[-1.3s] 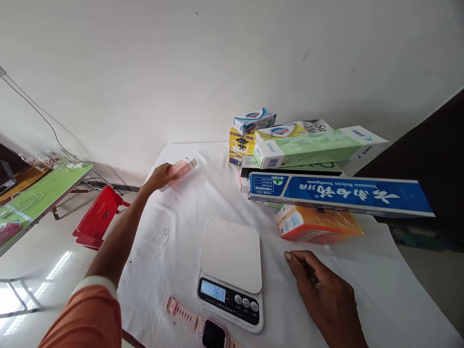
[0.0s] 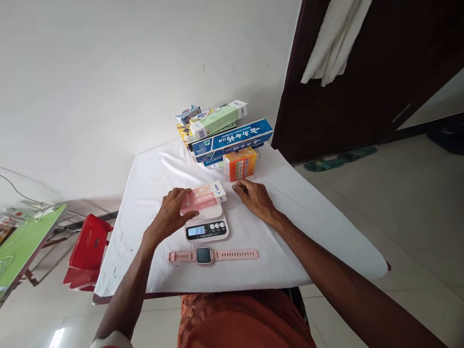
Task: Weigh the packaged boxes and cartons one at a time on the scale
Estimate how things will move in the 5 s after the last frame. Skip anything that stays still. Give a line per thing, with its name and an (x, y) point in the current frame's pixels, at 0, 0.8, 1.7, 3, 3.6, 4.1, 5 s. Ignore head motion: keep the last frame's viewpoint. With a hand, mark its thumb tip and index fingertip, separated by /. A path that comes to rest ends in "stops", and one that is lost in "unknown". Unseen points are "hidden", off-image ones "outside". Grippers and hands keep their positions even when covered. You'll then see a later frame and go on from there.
pink toothpaste box: (199, 198) (272, 187) (258, 183) stops
blue toothpaste box: (232, 138) (232, 138) (232, 138) (204, 193) (205, 201) (203, 201) (197, 203)
left hand: (195, 209)/(194, 192) (255, 193)/(257, 180) (193, 184)/(193, 181) (188, 203)/(189, 188) (191, 212)/(190, 191) (191, 193)/(193, 182) (154, 199)/(151, 187)
right hand: (234, 186)/(238, 193) (374, 140)/(345, 154) (227, 195)/(236, 206) (229, 194)/(238, 204) (234, 194)/(239, 204) (246, 201)/(252, 211) (246, 206)/(250, 212)

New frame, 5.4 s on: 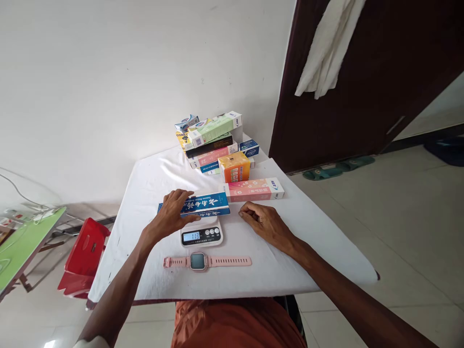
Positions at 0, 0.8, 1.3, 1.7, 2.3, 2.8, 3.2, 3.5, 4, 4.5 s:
blue toothpaste box: (194, 206) (190, 199) (141, 175) (145, 165) stops
light green toothpaste box: (214, 129) (214, 129) (214, 129) (214, 129) (213, 127) (201, 138) (193, 204) (193, 207) (193, 207) (164, 183)
left hand: (201, 216)/(197, 195) (186, 209)/(184, 194) (143, 179)/(141, 173) (148, 170)/(148, 164) (206, 139)/(199, 126) (194, 148)/(190, 140) (182, 213)/(182, 199) (180, 216)/(176, 193) (182, 211)/(178, 189) (163, 192)/(161, 180)
right hand: (241, 212)/(245, 219) (241, 212)/(245, 219) (240, 210)/(244, 215) (241, 207)/(245, 216) (226, 213)/(233, 219) (225, 211)/(230, 218) (226, 203)/(232, 216) stops

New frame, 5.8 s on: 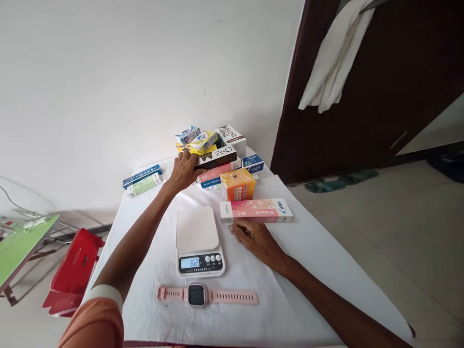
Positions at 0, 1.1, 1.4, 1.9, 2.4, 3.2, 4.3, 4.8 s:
black and white R&O box: (214, 158) (191, 233) (196, 232) (142, 181) (141, 172) stops
pink toothpaste box: (220, 170) (220, 170) (220, 170) (220, 170) (220, 170) (216, 167) (192, 230) (194, 230)
left hand: (205, 168)/(199, 161) (180, 244)/(177, 218) (192, 244)/(193, 225) (141, 190)/(141, 183) (142, 176)/(142, 171) (206, 178)/(203, 166) (179, 243)/(176, 216) (192, 246)/(188, 218)
right hand: (230, 226)/(243, 238) (226, 226)/(235, 239) (225, 226)/(235, 240) (230, 225)/(240, 240) (231, 224)/(242, 240) (230, 226)/(238, 239) (226, 225)/(236, 237) (226, 226)/(234, 234)

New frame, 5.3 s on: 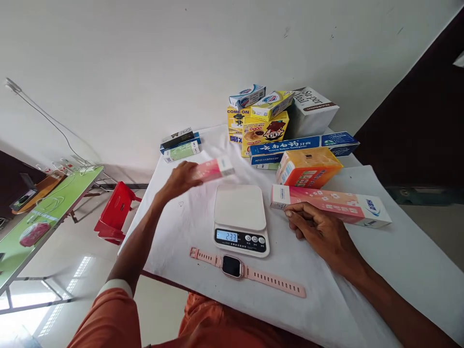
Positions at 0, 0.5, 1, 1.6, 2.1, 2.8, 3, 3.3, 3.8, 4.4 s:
pink toothpaste box: (328, 205) (328, 205) (333, 203) (358, 212) (248, 205) (239, 211) (240, 208) (202, 167) (183, 150) (188, 154)
pink toothpaste box: (205, 171) (183, 153) (183, 156) (183, 156) (183, 156) (183, 156) (183, 156) (183, 156) hidden hidden
left hand: (201, 182)/(199, 169) (182, 163)/(179, 151) (292, 205)/(294, 195) (325, 220)/(322, 199) (234, 216)/(233, 199) (226, 209)/(221, 182) (234, 224)/(232, 201) (199, 178)/(197, 164) (182, 156)/(179, 143) (313, 180)/(305, 153)
right hand: (286, 212)/(287, 217) (287, 208)/(289, 217) (308, 215)/(318, 233) (288, 235)/(289, 242) (290, 227)/(290, 236) (292, 227)/(293, 237) (293, 228)/(293, 237) (296, 226)/(295, 238) (296, 222)/(294, 234) (291, 224)/(287, 231)

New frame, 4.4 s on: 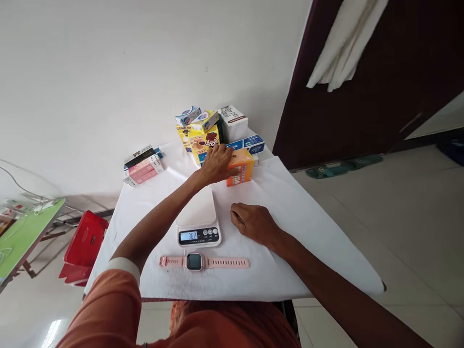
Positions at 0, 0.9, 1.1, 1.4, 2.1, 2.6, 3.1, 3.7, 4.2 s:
orange soap pack: (239, 166) (184, 201) (185, 200) (184, 201) (184, 201) (145, 180) (142, 177) stops
left hand: (241, 174)/(233, 155) (189, 208)/(181, 188) (189, 208)/(182, 187) (179, 207)/(173, 182) (188, 212)/(178, 184) (148, 187)/(137, 176) (142, 181)/(132, 170) (225, 160)/(221, 150) (220, 165)/(214, 153)
right hand: (235, 211)/(235, 218) (234, 211)/(235, 219) (234, 211)/(235, 219) (238, 211)/(238, 219) (220, 200)/(223, 205) (220, 199)/(222, 203) stops

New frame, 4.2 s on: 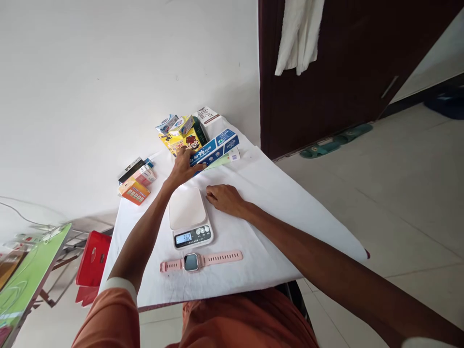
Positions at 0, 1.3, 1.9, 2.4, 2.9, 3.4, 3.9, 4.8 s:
blue toothpaste box: (212, 151) (178, 210) (143, 205) (135, 208) stops
light green toothpaste box: (219, 160) (219, 160) (219, 160) (219, 160) (219, 158) (211, 156) (177, 209) (178, 211)
left hand: (204, 166)/(196, 156) (164, 217)/(157, 199) (145, 216)/(139, 203) (142, 207)/(135, 195) (218, 166)/(218, 155) (206, 170)/(206, 154) (178, 220)/(177, 204) (182, 223)/(176, 203)

